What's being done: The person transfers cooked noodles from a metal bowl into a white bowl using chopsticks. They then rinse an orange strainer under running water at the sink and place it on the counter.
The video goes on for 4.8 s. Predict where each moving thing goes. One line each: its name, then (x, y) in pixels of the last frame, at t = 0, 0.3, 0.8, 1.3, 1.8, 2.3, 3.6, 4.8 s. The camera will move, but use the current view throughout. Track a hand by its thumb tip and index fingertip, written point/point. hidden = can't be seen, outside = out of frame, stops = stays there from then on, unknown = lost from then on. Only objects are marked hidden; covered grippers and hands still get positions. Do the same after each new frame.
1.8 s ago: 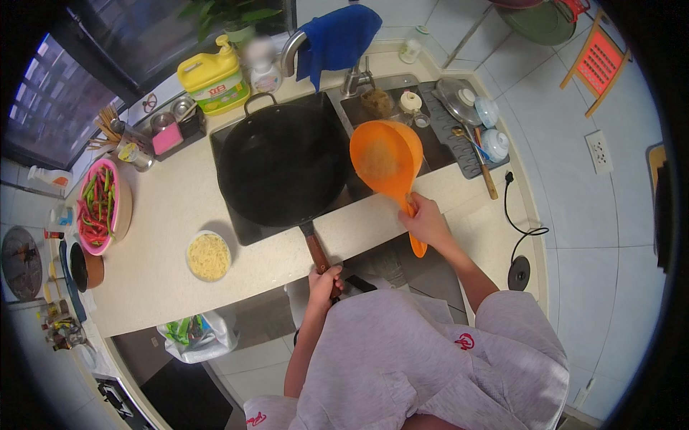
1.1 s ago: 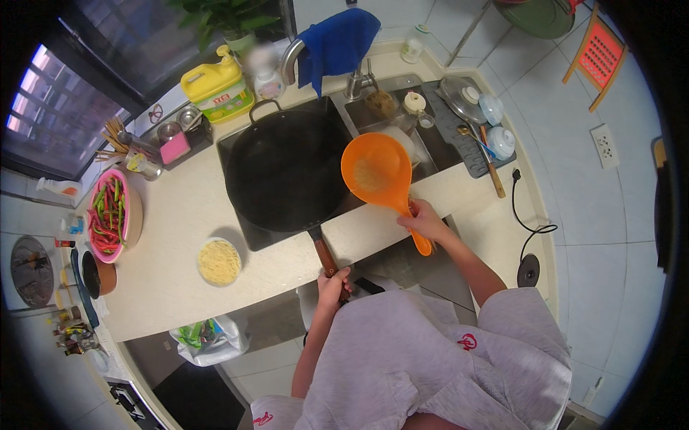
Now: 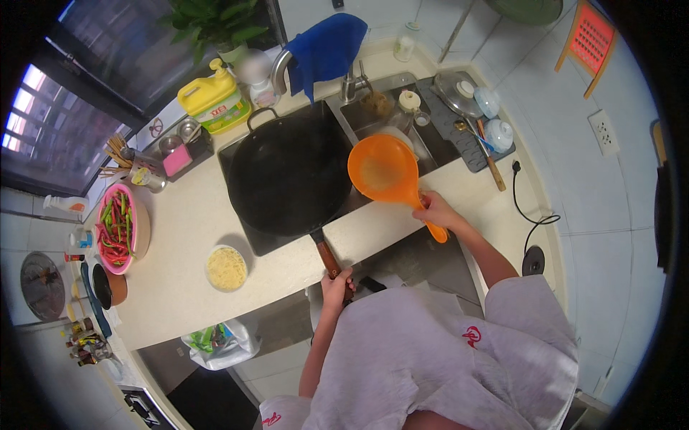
orange plastic scoop: (385, 172) (399, 166) (393, 165) (335, 179) (331, 180) (328, 174) (334, 173) (351, 160)
pair of wooden chopsticks: hidden (447, 239) (438, 237) (427, 234) (408, 195) (386, 194) (369, 204) (371, 193)
clump of cooked noodles: (377, 174) (391, 170) (385, 166) (334, 181) (335, 178) (333, 174) (341, 174) (358, 164)
left hand: (347, 266)/(347, 275) (322, 255)/(322, 266) (397, 223)/(402, 222) (367, 213)/(374, 213) (349, 221)/(346, 226) (345, 215)/(342, 224) (346, 216)/(340, 224) (357, 205)/(351, 211)
right hand: (414, 214)/(411, 207) (417, 212)/(415, 202) (400, 219)/(398, 218) (391, 236)/(400, 239) (427, 205)/(424, 208) (393, 216)/(397, 209) (374, 230)/(377, 223) (371, 224)/(377, 216)

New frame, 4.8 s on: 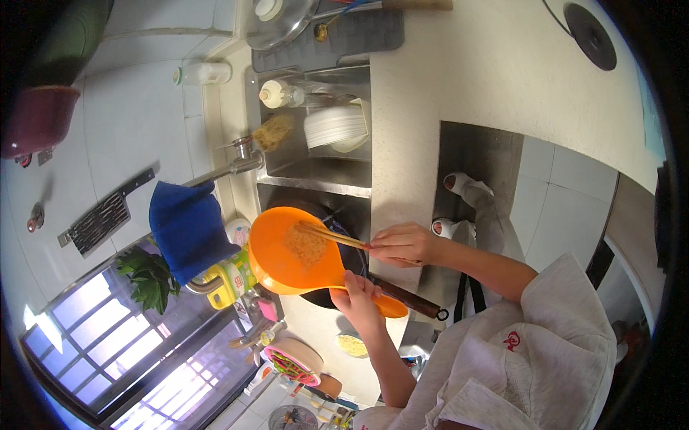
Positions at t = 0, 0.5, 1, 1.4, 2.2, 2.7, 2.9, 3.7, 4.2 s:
orange plastic scoop: (298, 254) (298, 247) (297, 252) (313, 285) (361, 385) outside outside outside outside
pair of wooden chopsticks: (347, 240) (347, 235) (347, 242) (356, 260) (333, 300) outside outside outside outside
clump of cooked noodles: (307, 243) (308, 236) (307, 239) (326, 259) (361, 368) (405, 427) outside outside outside
left hand: (347, 269)/(349, 278) (352, 264)/(352, 271) (349, 272)/(350, 278) (358, 305)/(360, 308) (389, 379)/(392, 381) outside/(423, 428) outside (530, 417)/(529, 413) (528, 422)/(527, 419)
right hand: (380, 257)/(373, 250) (380, 255)/(374, 250) (380, 259)/(376, 256) (388, 256)/(383, 254) (331, 296)/(335, 289) outside outside outside outside

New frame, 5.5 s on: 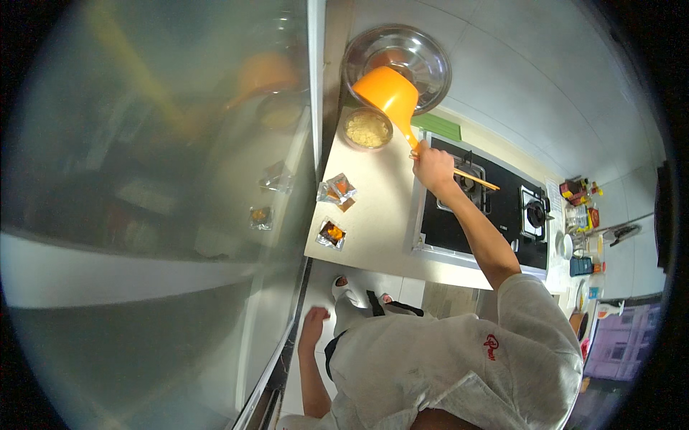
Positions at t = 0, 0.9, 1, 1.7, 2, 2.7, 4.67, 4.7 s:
orange plastic scoop: (389, 97) (567, 299) (571, 350) outside outside outside outside outside
pair of wooden chopsticks: (465, 175) (563, 371) (553, 414) outside outside hidden hidden hidden
left hand: (320, 310)/(325, 314) (321, 346)/(316, 350) (336, 343)/(328, 345) (474, 372)/(463, 368) outside outside outside outside
right hand: (415, 156)/(422, 152) (551, 369)/(546, 368) (545, 411)/(540, 411) outside outside outside outside outside

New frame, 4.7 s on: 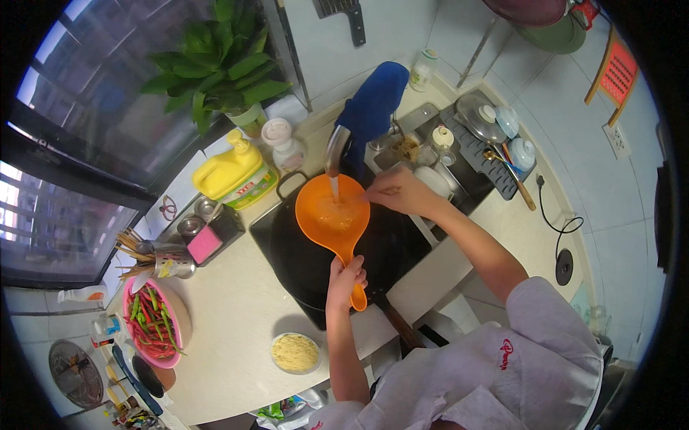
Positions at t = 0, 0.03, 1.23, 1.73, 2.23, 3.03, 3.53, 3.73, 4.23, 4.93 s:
orange plastic scoop: (334, 215) (331, 215) (339, 228) (341, 223) (341, 221) (334, 222) (335, 224) (334, 234) (377, 250) (392, 253)
left hand: (363, 257)/(356, 253) (361, 257)/(354, 253) (371, 265)/(363, 265) (375, 262)/(369, 260) (372, 261)/(367, 260) (366, 263)/(360, 259) (369, 269)/(361, 265) (371, 272)/(365, 271) (415, 295)/(408, 296) (422, 298)/(415, 289)
right hand: (369, 202)/(367, 201) (369, 203)/(366, 203) (292, 346)/(292, 334) (352, 213)/(359, 205) (343, 252)/(344, 244) (357, 180)/(356, 180) (389, 115)/(385, 111) (400, 174)/(393, 176) (463, 239)/(453, 244) (486, 242)/(477, 250)

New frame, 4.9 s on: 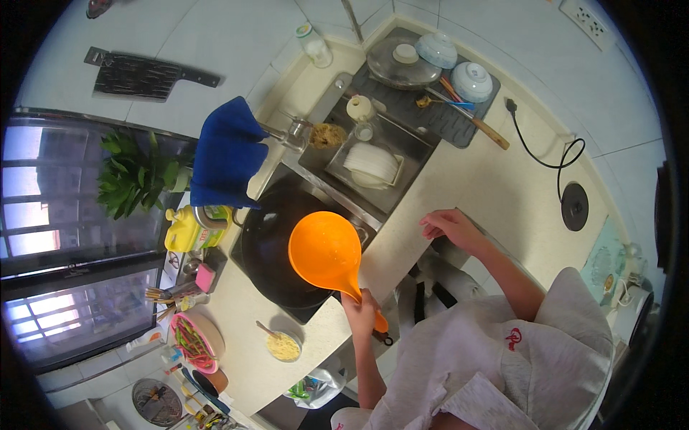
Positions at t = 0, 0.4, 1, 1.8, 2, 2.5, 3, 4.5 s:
orange plastic scoop: (326, 254) (326, 256) (325, 246) (316, 199) (323, 187) (314, 207) (365, 217) (458, 170)
left hand: (368, 290)/(359, 282) (364, 293)/(354, 284) (358, 286)/(349, 279) (338, 255)/(330, 256) (336, 249)/(330, 250) (356, 254)/(348, 252) (394, 269)/(393, 267) outside
right hand: (429, 217)/(423, 227) (432, 217)/(425, 227) (428, 250)/(425, 257) (427, 252)/(424, 260) (431, 249)/(427, 257) (438, 250)/(435, 257) (362, 233)/(365, 220) (498, 215)/(499, 207)

